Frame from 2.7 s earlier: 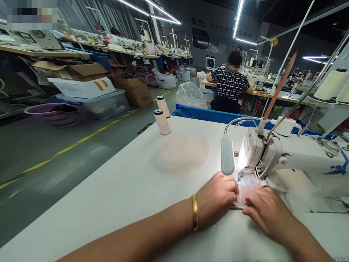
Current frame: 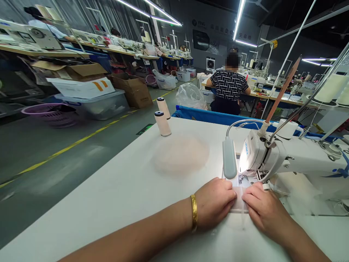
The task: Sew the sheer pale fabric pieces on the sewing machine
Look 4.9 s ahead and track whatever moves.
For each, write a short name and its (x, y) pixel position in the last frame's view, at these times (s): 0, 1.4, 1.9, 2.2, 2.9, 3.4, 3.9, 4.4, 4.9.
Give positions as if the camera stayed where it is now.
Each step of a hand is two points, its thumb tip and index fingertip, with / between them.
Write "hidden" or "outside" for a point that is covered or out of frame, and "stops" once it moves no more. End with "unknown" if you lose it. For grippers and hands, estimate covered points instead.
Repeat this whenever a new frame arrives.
sheer pale fabric piece: (240, 199) (241, 193) (241, 190) (241, 185) (235, 184) (227, 199) (237, 208) (239, 211) (239, 211)
left hand: (231, 202)/(228, 206) (233, 202)/(233, 210) (229, 202)/(233, 206) (231, 192)/(234, 196) (231, 198)/(227, 192) (220, 183)/(220, 183) (230, 191)/(232, 197) (234, 192)/(241, 193) (235, 191)/(244, 192)
right hand: (250, 202)/(244, 207) (253, 205)/(242, 207) (252, 203)/(241, 203) (254, 197)/(241, 194) (248, 198)/(234, 189) (237, 233)/(227, 241) (244, 196)/(242, 196) (246, 197)/(242, 201) (246, 196)/(243, 203)

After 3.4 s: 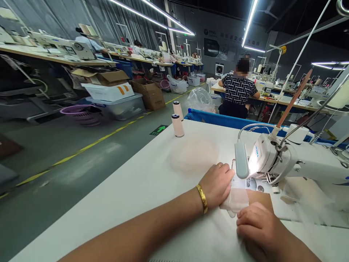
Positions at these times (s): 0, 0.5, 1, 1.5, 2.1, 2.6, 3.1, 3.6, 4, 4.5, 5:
sheer pale fabric piece: (236, 199) (246, 209) (248, 212) (248, 212) (248, 211) (248, 210) (269, 243) (250, 208) (250, 208) (252, 204) (253, 204)
left hand: (229, 183)/(229, 183) (239, 191)/(241, 198) (243, 192)/(250, 194) (244, 192)/(252, 193) (242, 192)/(251, 191) (244, 191)/(246, 198) (265, 238)/(262, 241) (249, 199)/(245, 207) (249, 203)/(248, 203) (249, 208)/(249, 195) (250, 208)/(248, 194)
right hand: (245, 233)/(236, 240) (252, 198)/(250, 197) (254, 199)/(251, 202) (254, 198)/(251, 204) (254, 197)/(252, 205) (253, 201)/(248, 194) (264, 227)/(269, 232) (253, 192)/(255, 199) (256, 200)/(249, 206) (258, 193)/(248, 192) (260, 193)/(249, 190)

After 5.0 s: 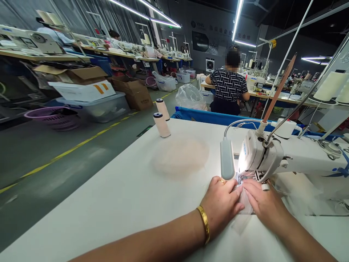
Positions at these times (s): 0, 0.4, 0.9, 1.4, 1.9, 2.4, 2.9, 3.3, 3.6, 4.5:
sheer pale fabric piece: (245, 202) (242, 197) (247, 192) (244, 196) (242, 194) (242, 193) (240, 190) (239, 189) (240, 190) (239, 185)
left hand: (242, 206)/(240, 192) (230, 198)/(243, 191) (238, 189)/(235, 195) (235, 200)/(233, 207) (234, 198)/(232, 204) (234, 188)/(234, 196) (236, 187)/(236, 182) (235, 206)/(228, 201) (234, 213)/(231, 207) (237, 201)/(237, 205)
right hand: (252, 190)/(241, 188) (246, 209)/(246, 213) (253, 186)/(252, 197) (245, 215)/(252, 216) (245, 209)/(246, 212) (245, 200)/(244, 203) (247, 197)/(242, 193) (249, 202)/(238, 196) (248, 202)/(244, 209) (252, 195)/(240, 191)

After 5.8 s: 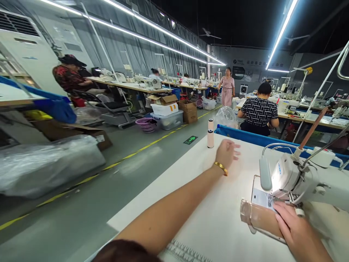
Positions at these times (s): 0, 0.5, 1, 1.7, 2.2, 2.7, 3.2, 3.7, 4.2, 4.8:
sheer pale fabric piece: hidden hidden hidden (279, 235) (269, 231) (270, 229) (272, 231) stops
left hand: (236, 144)/(235, 145) (221, 157)/(218, 153) outside (259, 259)/outside (260, 220)/(259, 202) (270, 217)/(263, 219) (272, 218)/(266, 219) (271, 221)/(267, 217) (273, 220)/(266, 218) (271, 219)/(266, 215)
right hand: (278, 216)/(271, 206) (282, 243)/(273, 245) unknown

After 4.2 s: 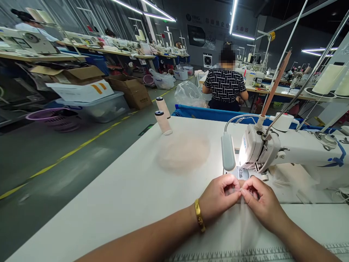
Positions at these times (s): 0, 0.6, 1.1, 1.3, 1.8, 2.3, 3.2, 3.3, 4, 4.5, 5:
sheer pale fabric piece: (244, 205) (243, 206) (244, 206) (244, 207) (244, 205) (243, 199) (244, 191) (244, 191) (245, 180) (245, 180) (243, 192)
left hand: (242, 194)/(236, 194) (240, 194)/(236, 191) (242, 195)/(233, 194) (242, 194)/(239, 188) (241, 191)/(236, 194) (239, 188)/(237, 195) (237, 187)/(240, 186) (238, 190)/(239, 187) (233, 187)/(237, 186) (239, 190)/(234, 193) (239, 200)/(240, 206)
right hand: (242, 191)/(243, 195) (243, 191)/(242, 197) (243, 191)/(243, 198) (244, 191)/(243, 198) (244, 188)/(246, 195) (245, 185)/(244, 186) (250, 182)/(243, 181) (251, 182)/(243, 182) (254, 180)/(249, 184) (255, 179)/(253, 186) (250, 195)/(249, 203)

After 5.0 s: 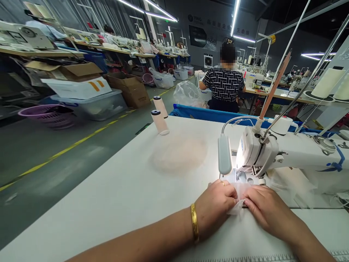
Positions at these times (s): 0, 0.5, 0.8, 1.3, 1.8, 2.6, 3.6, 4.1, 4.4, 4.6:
sheer pale fabric piece: (239, 196) (241, 187) (239, 182) (239, 190) (239, 190) (239, 183) (238, 195) (240, 194) stops
left hand: (236, 205)/(237, 211) (237, 191)/(234, 198) (240, 183)/(232, 193) (231, 199)/(235, 207) (231, 195)/(233, 201) (232, 184)/(231, 191) (231, 197)/(227, 201) (233, 199)/(233, 200) (233, 189)/(233, 193) (230, 195)/(232, 201)
right hand: (247, 200)/(246, 208) (245, 195)/(242, 193) (247, 181)/(242, 184) (251, 202)/(242, 206) (250, 196)/(242, 200) (253, 191)/(241, 186) (251, 196)/(247, 204) (251, 197)/(242, 200) (254, 193)/(241, 187) (253, 194)/(240, 193)

